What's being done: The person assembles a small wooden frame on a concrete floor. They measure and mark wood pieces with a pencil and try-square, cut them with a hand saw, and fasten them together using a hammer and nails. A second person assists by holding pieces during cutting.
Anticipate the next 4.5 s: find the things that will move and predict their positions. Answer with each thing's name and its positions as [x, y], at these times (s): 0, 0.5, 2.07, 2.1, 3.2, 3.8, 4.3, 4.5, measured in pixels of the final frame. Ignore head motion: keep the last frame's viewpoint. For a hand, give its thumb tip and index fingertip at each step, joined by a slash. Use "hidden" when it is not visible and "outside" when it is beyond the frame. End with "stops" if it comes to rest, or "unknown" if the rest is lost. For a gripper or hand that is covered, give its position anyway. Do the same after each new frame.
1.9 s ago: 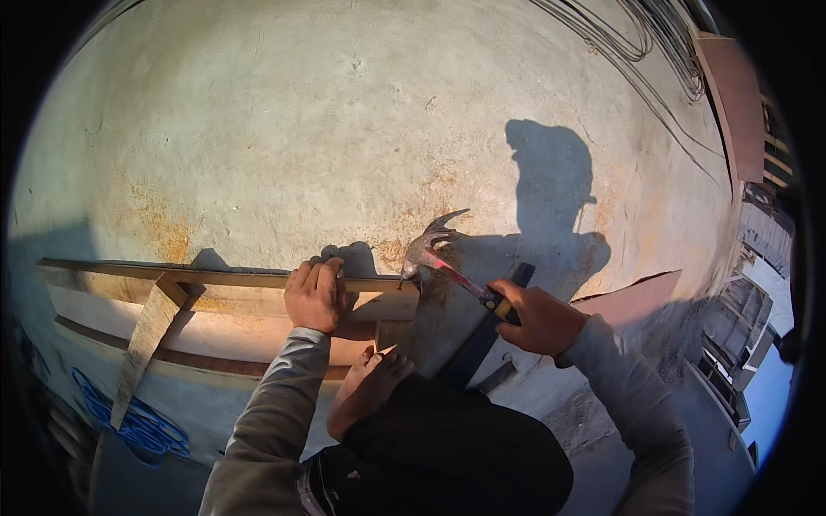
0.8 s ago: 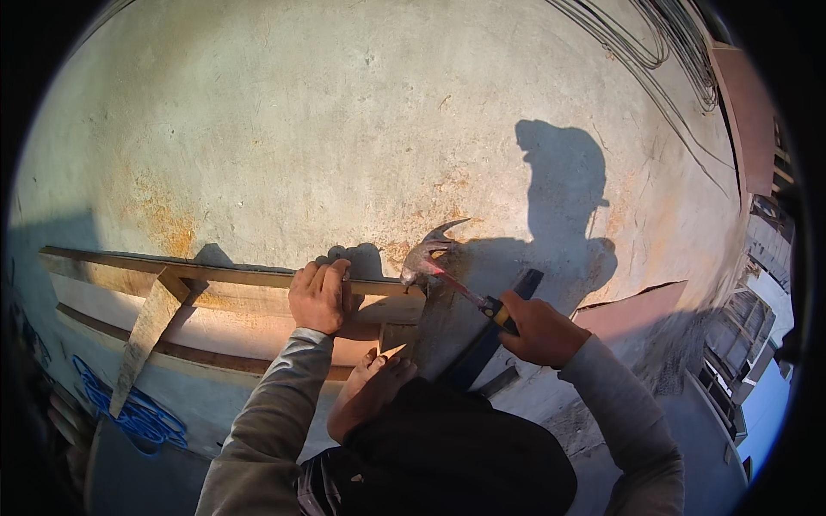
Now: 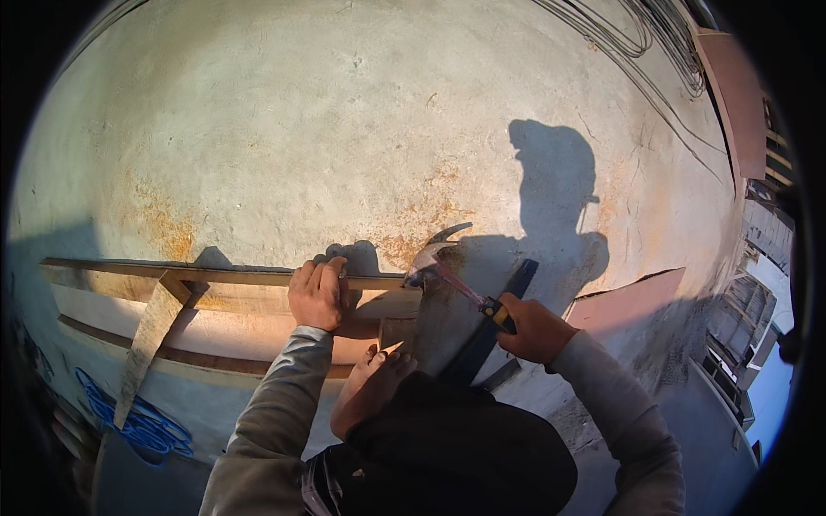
claw hammer with red shaft and black-yellow grip: [472, 295] [493, 239] [372, 470] [366, 465] [300, 420] [320, 437] [347, 437] [352, 430]
small steel nail: hidden hidden hidden hidden [400, 387] [385, 374] stops
left hand: [343, 276]/[341, 258] [341, 274]/[340, 257] [324, 236]/[302, 235] [325, 236]/[302, 234] [407, 393]/[404, 385] [389, 381]/[386, 374] stops
right hand: [506, 300]/[515, 273] [515, 282]/[523, 253] [366, 474]/[359, 474] [358, 472]/[351, 471] [286, 425]/[286, 424] [319, 442]/[311, 436] [349, 443]/[339, 434] [349, 436]/[338, 433]

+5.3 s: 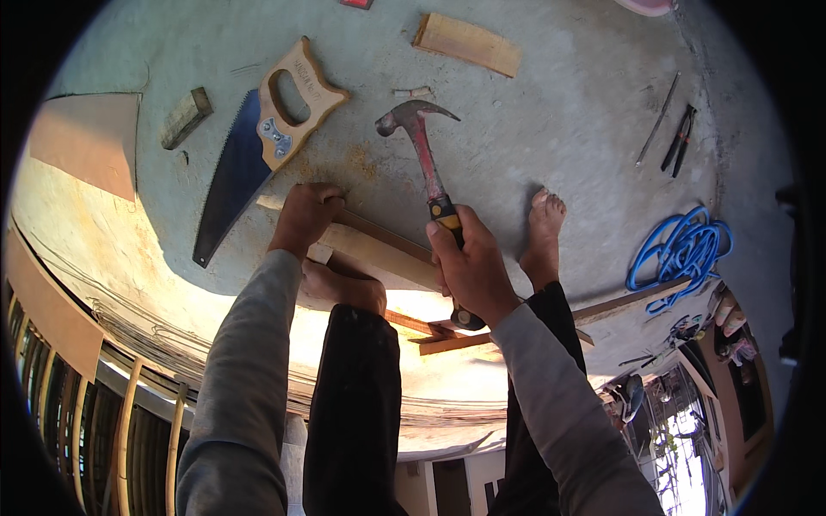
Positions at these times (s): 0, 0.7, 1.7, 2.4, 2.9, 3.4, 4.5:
claw hammer with red shaft and black-yellow grip: [439, 200] [445, 208] [403, 243] [395, 249] [481, 184] [445, 210] [405, 227]
left hand: [339, 201]/[338, 196] [304, 239]/[309, 223] [303, 249]/[300, 217] [303, 256]/[299, 218] [304, 260]/[294, 219] [304, 263]/[293, 223] [305, 264]/[285, 224]
right hand: [426, 224]/[433, 227] [429, 229]/[439, 237] [400, 259]/[413, 258] [401, 254]/[415, 249] [463, 216]/[459, 232] [430, 229]/[428, 235] [389, 259]/[398, 257]

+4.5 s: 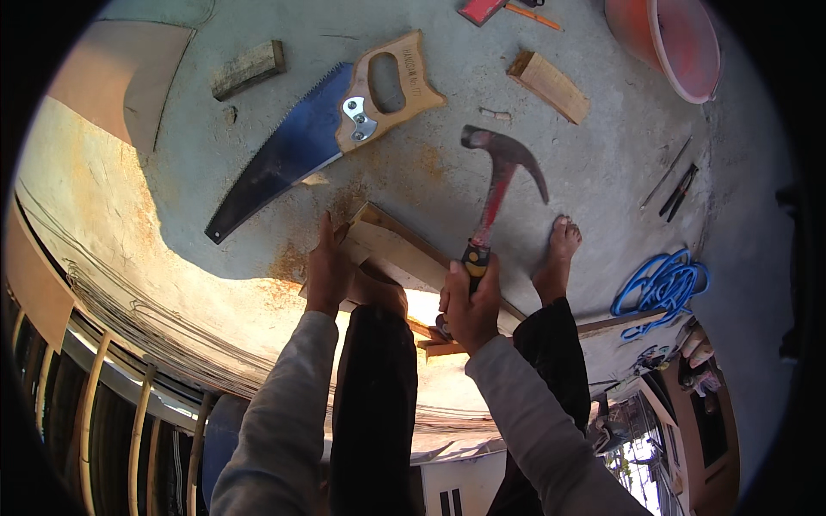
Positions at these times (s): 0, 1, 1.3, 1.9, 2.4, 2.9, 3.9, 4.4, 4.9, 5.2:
claw hammer with red shaft and black-yellow grip: [481, 236] [519, 199] [519, 199] [519, 199] [519, 199] [519, 199] [519, 199] [519, 199] [519, 199] hidden
wooden frame with plywood panel: [421, 304] [421, 304] [421, 304] [421, 304] [421, 304] [421, 304] [433, 265] [443, 295] [390, 312] [395, 331]
long weathered wooden plank: [587, 329] [587, 329] [587, 329] [587, 329] [515, 324] [537, 321] [506, 371] [496, 385] [476, 424] [492, 414]
blue hand saw with wooden handle: [316, 132] [316, 132] [316, 132] [316, 132] [284, 125] [387, 197] stops
left hand: [340, 255]/[325, 210] [476, 470]/[461, 467] [589, 415]/[569, 411] [575, 353]/[551, 361] [563, 315]/[544, 333] [571, 307]/[560, 322] [563, 350]/[554, 368] [549, 359]/[541, 370] [560, 385]/[549, 392] [558, 379]/[553, 383]
right hand: [455, 262]/[460, 262] [666, 242]/[661, 218] [717, 267]/[715, 247] [504, 125]/[479, 102] [401, 62]/[384, 46] [482, 231]/[451, 254] [371, 213]/[343, 246] [490, 254]/[464, 274] [453, 284]/[428, 300] [431, 306]/[397, 322]

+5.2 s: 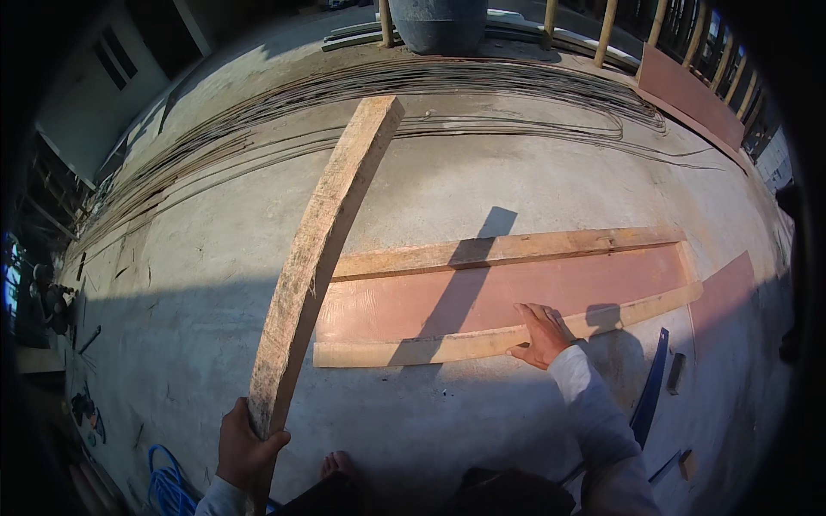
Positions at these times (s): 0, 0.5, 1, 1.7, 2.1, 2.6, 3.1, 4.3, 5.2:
wooden frame with plywood panel: [510, 294] [491, 314] [495, 292] [497, 271] [497, 293] stops
long weathered wooden plank: [299, 297] [228, 264] [267, 332] [291, 378] [325, 378] [369, 393] [312, 367] [305, 348] [363, 392]
left hand: [284, 437]/[259, 413] [236, 233]/[220, 233] [283, 385]/[258, 378] [312, 457]/[276, 449] [329, 455]/[302, 448] [350, 481]/[324, 460] [334, 437]/[329, 431] [335, 410]/[347, 415] [334, 447]/[337, 462]
right hand: [509, 350]/[517, 306] [454, 332]/[461, 274] [493, 362]/[492, 325] [491, 337]/[483, 310] [374, 276]/[387, 271] [349, 281]/[354, 277] [392, 260]/[400, 246] outside [350, 249]/[357, 248]

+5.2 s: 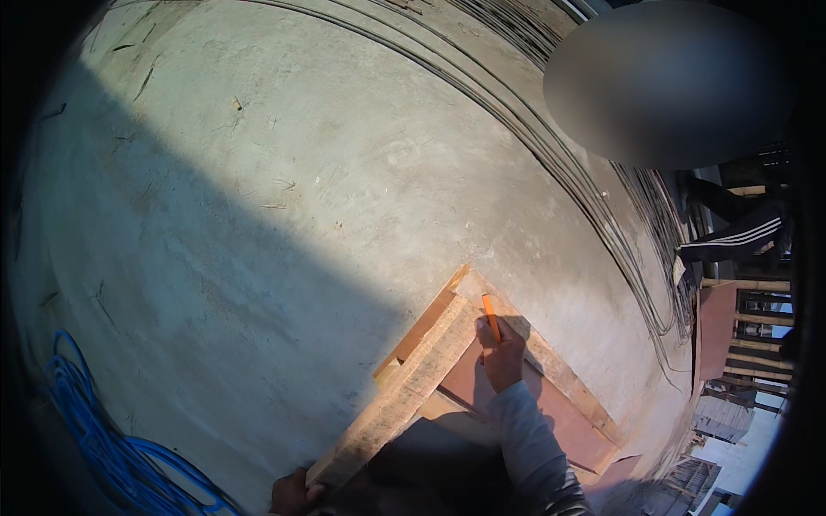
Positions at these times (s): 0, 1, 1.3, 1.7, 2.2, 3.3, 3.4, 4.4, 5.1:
long weathered wooden plank: [368, 432] [378, 430] [379, 428] [392, 429] [381, 445] [379, 449] [379, 446] [440, 409] [458, 332]
orange carpenter pencil: [492, 317] [503, 311] [501, 310] [537, 287] [412, 332] [401, 335] [400, 333] [568, 349] hidden
left hand: [327, 487]/[306, 477] [330, 490]/[310, 487] [332, 491]/[313, 486] [333, 490]/[312, 488] [336, 492]/[311, 492] [333, 494]/[310, 494] [332, 493]/[310, 493] [344, 464]/[301, 436] [377, 365]/[385, 329]
right hand: [474, 321]/[475, 316] [486, 321]/[488, 313] [486, 321]/[487, 313] [532, 287]/[520, 294] [406, 352]/[408, 349] [401, 356]/[406, 360] [401, 355]/[406, 359] [556, 327]/[559, 314] outside

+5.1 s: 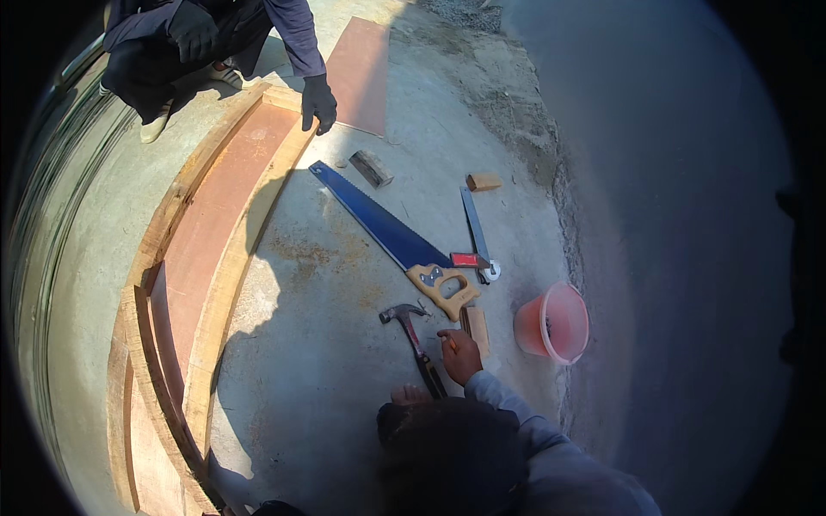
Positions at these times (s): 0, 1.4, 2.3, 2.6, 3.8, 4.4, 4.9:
long weathered wooden plank: [170, 432] [178, 406] [189, 410] [191, 412] [196, 406] stops
orange carpenter pencil: hidden [270, 361] [221, 385] [220, 382] [203, 371] [198, 374] [207, 368]
steel try-square with red handle: [478, 240] [174, 369] [156, 393] stops
left hand: [224, 502]/[198, 504] [193, 406]/[169, 397] [173, 397]/[177, 393] stops
right hand: [442, 342]/[440, 333] [255, 380]/[248, 373] [210, 408]/[210, 405] [210, 405]/[208, 403] [196, 380]/[188, 369] [194, 381]/[183, 377] [205, 374]/[199, 372]

